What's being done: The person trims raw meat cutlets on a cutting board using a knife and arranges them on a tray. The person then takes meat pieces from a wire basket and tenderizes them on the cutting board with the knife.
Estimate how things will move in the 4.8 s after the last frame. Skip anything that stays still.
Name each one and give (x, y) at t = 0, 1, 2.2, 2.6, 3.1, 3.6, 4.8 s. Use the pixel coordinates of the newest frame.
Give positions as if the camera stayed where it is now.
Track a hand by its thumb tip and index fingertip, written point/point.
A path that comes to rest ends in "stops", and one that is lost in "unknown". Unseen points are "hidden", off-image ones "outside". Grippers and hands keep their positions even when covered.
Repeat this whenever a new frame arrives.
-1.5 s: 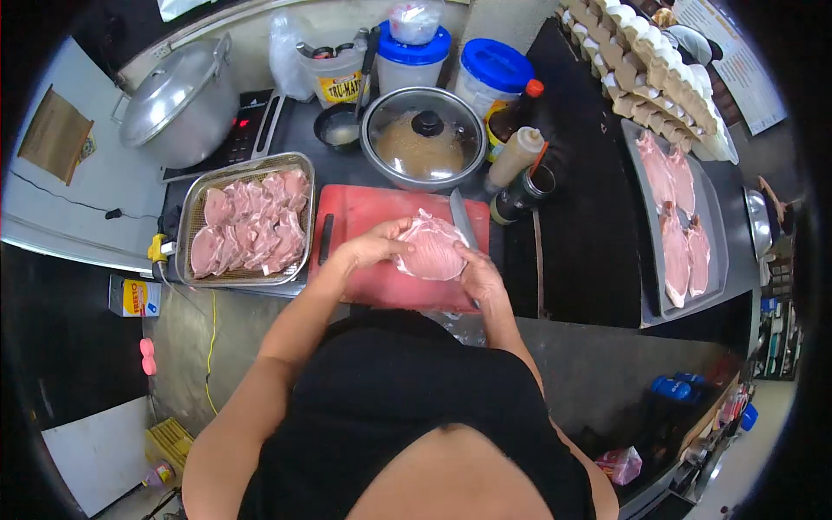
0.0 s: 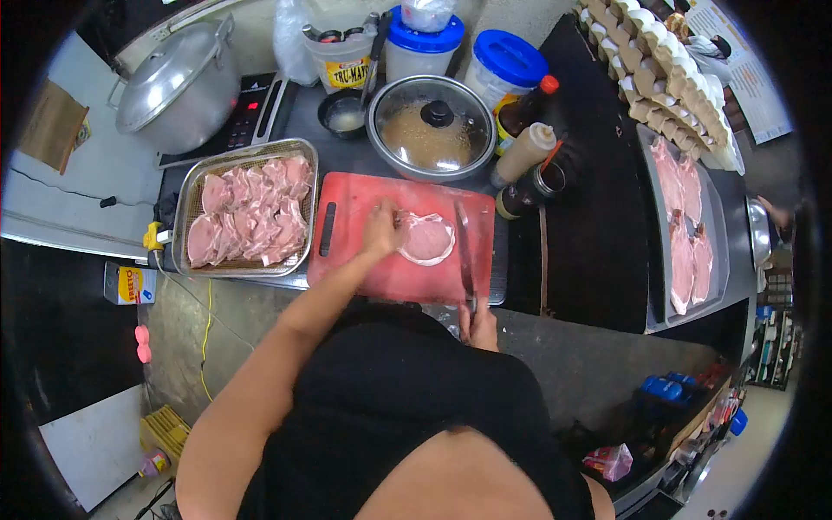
steel kitchen knife: (467, 268) (490, 274) (469, 278) (449, 278) (438, 287) (450, 268) (460, 260)
left hand: (402, 220)/(396, 213) (431, 272)/(441, 251) (419, 287)/(431, 272) (413, 290)/(423, 277) (398, 278)/(404, 268) (390, 257)/(393, 248) (394, 253)/(393, 247)
right hand: (463, 305)/(471, 296) (483, 309)/(492, 299) (468, 315)/(478, 303) (460, 319)/(469, 309) (452, 324)/(461, 315) (456, 314)/(465, 300) (462, 305)/(469, 295)

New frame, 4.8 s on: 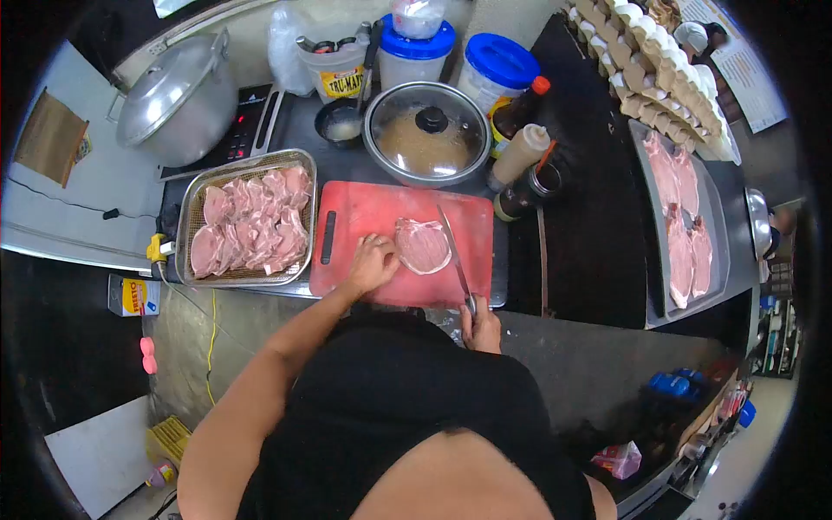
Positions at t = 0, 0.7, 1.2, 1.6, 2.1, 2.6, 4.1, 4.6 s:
steel kitchen knife: (459, 264) (460, 279) (475, 235) stops
raw pork chop: (422, 246) (426, 247) (435, 249) (456, 258) (465, 261) (530, 257) (701, 189) (703, 184)
left hand: (394, 258)/(393, 253) (406, 245)/(395, 238) (428, 243)/(426, 245) (447, 226)/(447, 227) (453, 234)/(450, 235) (505, 256)/(512, 223) (692, 168)/(692, 162) (696, 176)/(701, 171)
right hand: (462, 308)/(470, 298) (472, 314)/(478, 305) (462, 277)/(485, 248) (474, 250)/(464, 236) (502, 258)/(498, 242) (558, 271)/(556, 244) (710, 203)/(711, 205) (702, 190)/(703, 187)

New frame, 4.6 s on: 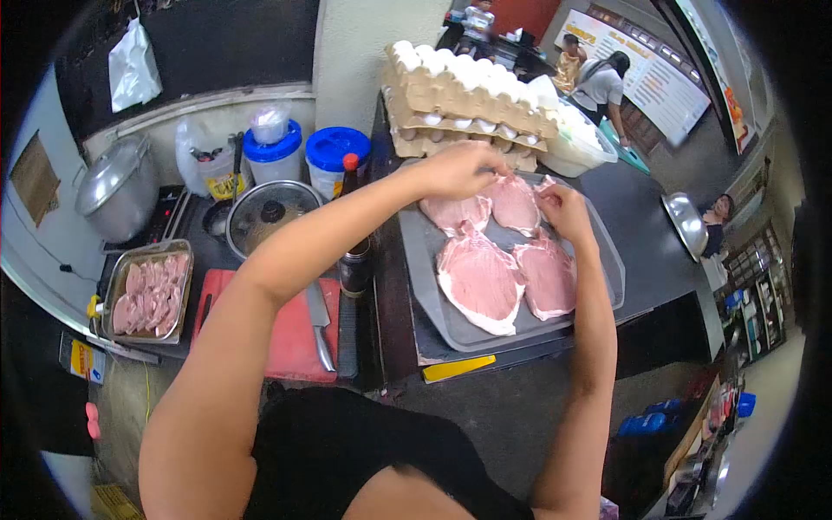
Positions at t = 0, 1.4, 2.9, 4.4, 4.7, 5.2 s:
steel kitchen knife: (320, 321) (320, 321) (314, 309) (318, 320) (300, 344) (287, 348)
raw pork chop: (123, 313) (123, 313) (112, 277) (261, 314) stops
left hand: (488, 179)/(500, 172) (187, 318)/(187, 316) (97, 264)/(102, 269) (248, 309)/(243, 295) (252, 305)/(252, 303) (249, 305)/(247, 301)
right hand: (541, 200)/(545, 197) (411, 223)/(433, 204) (308, 348)/(313, 323) (314, 349)/(327, 331) (299, 367)/(303, 354) (298, 375)/(302, 366)

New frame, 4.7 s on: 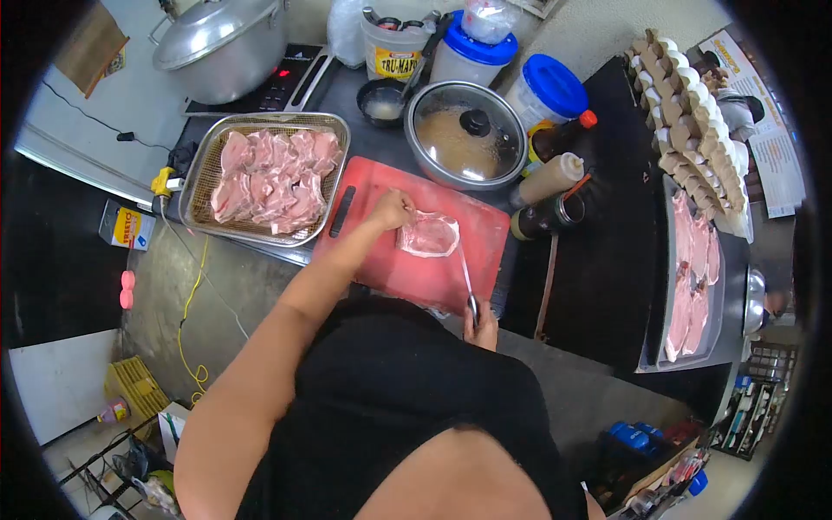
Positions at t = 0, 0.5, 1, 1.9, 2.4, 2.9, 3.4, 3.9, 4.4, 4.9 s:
steel kitchen knife: (468, 279) (446, 277) (454, 270) (444, 283) (451, 280) (454, 270) (447, 272) (462, 260) (454, 271) (477, 266)
left hand: (411, 216)/(411, 213) (405, 214)/(404, 208) (400, 212)/(400, 210) (398, 210)/(397, 207) (401, 212)/(400, 208) (399, 210)/(399, 209) (400, 209)/(401, 208) (399, 215)/(402, 207) (419, 261)/(424, 248) (418, 262)/(424, 246)
right hand: (468, 309)/(476, 296) (459, 315)/(464, 304) (460, 311)/(467, 301) (455, 315)/(462, 308) (455, 310)/(462, 301) (457, 305)/(466, 298) (457, 305)/(465, 297) (465, 302)/(472, 295) (463, 305)/(471, 302) (473, 303)/(481, 298)

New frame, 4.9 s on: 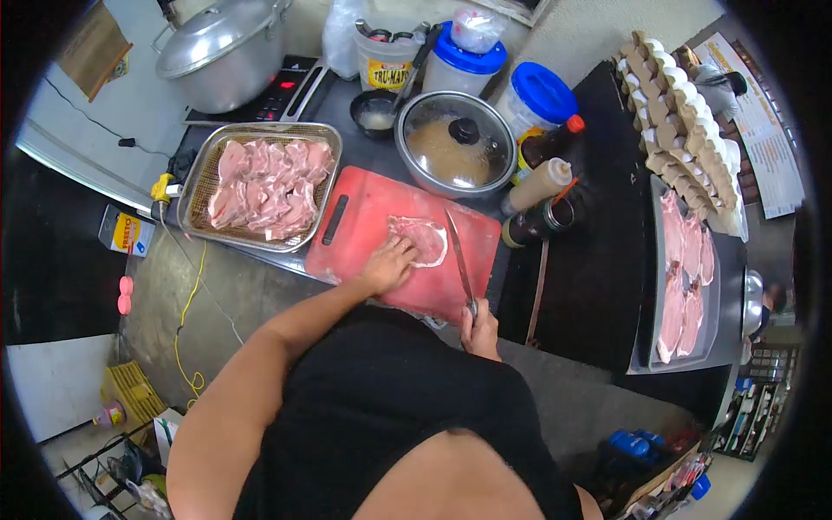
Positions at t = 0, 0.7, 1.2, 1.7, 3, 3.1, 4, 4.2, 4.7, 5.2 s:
steel kitchen knife: (464, 270) (466, 282) (465, 276) (469, 283) (478, 268) (463, 280) (460, 270) (445, 287) (449, 277) (432, 287)
left hand: (409, 268)/(414, 253) (413, 270)/(422, 254) (415, 273)/(425, 259) (415, 273)/(424, 258) (410, 276)/(421, 262) (410, 276)/(421, 262) (403, 283)/(418, 265) (402, 281)/(417, 263) stops
right hand: (462, 308)/(470, 304) (465, 306)/(473, 304) (470, 305)/(477, 305) (469, 306)/(476, 305) (475, 310)/(482, 303) (467, 311)/(473, 307) (459, 312)/(468, 305) (453, 318)/(462, 313) (450, 317)/(457, 311) (440, 318)/(447, 314)

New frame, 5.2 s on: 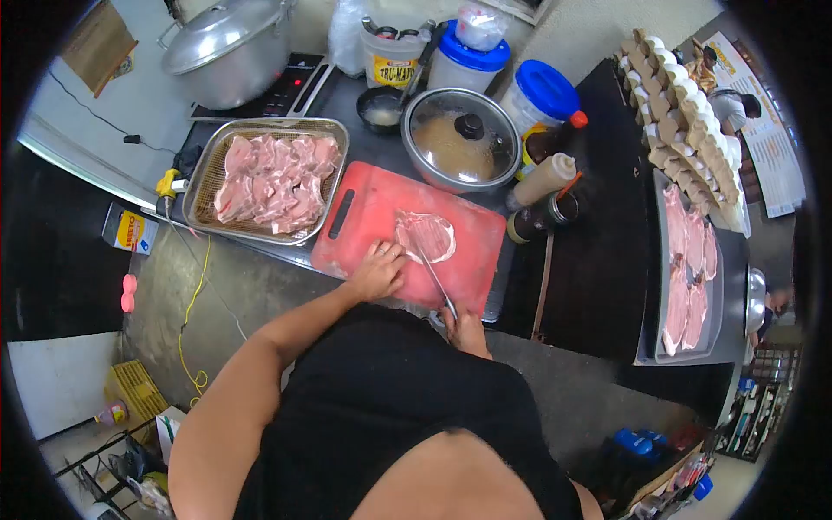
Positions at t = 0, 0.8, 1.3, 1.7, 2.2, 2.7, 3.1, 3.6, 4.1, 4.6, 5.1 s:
steel kitchen knife: (438, 281) (452, 267) (440, 273) (450, 268) (453, 273) (460, 266) (470, 264) (469, 272) (504, 281) (486, 276) (476, 274)
raw pork chop: (425, 238) (425, 238) (425, 238) (426, 239) (426, 238) (425, 239) (426, 239) (426, 239) (431, 240) (442, 235) (437, 233)
left hand: (402, 276)/(407, 257) (376, 230)/(380, 212) (383, 221)/(384, 207) (396, 216)/(397, 204) (408, 217)/(408, 199) (403, 209)/(408, 197) (408, 214)/(412, 198) (429, 224)/(428, 208) (447, 238)/(450, 233) (409, 250)/(416, 244) (424, 227)/(419, 215)
right hand: (446, 312)/(453, 308) (454, 307)/(461, 304) (451, 306)/(460, 302) (457, 303)/(466, 300) (458, 305)/(468, 303) (463, 304)/(471, 297) (469, 301)/(477, 299) (476, 302)/(481, 305) (497, 310)/(494, 317) (486, 309)/(487, 315) (476, 312)/(482, 310)

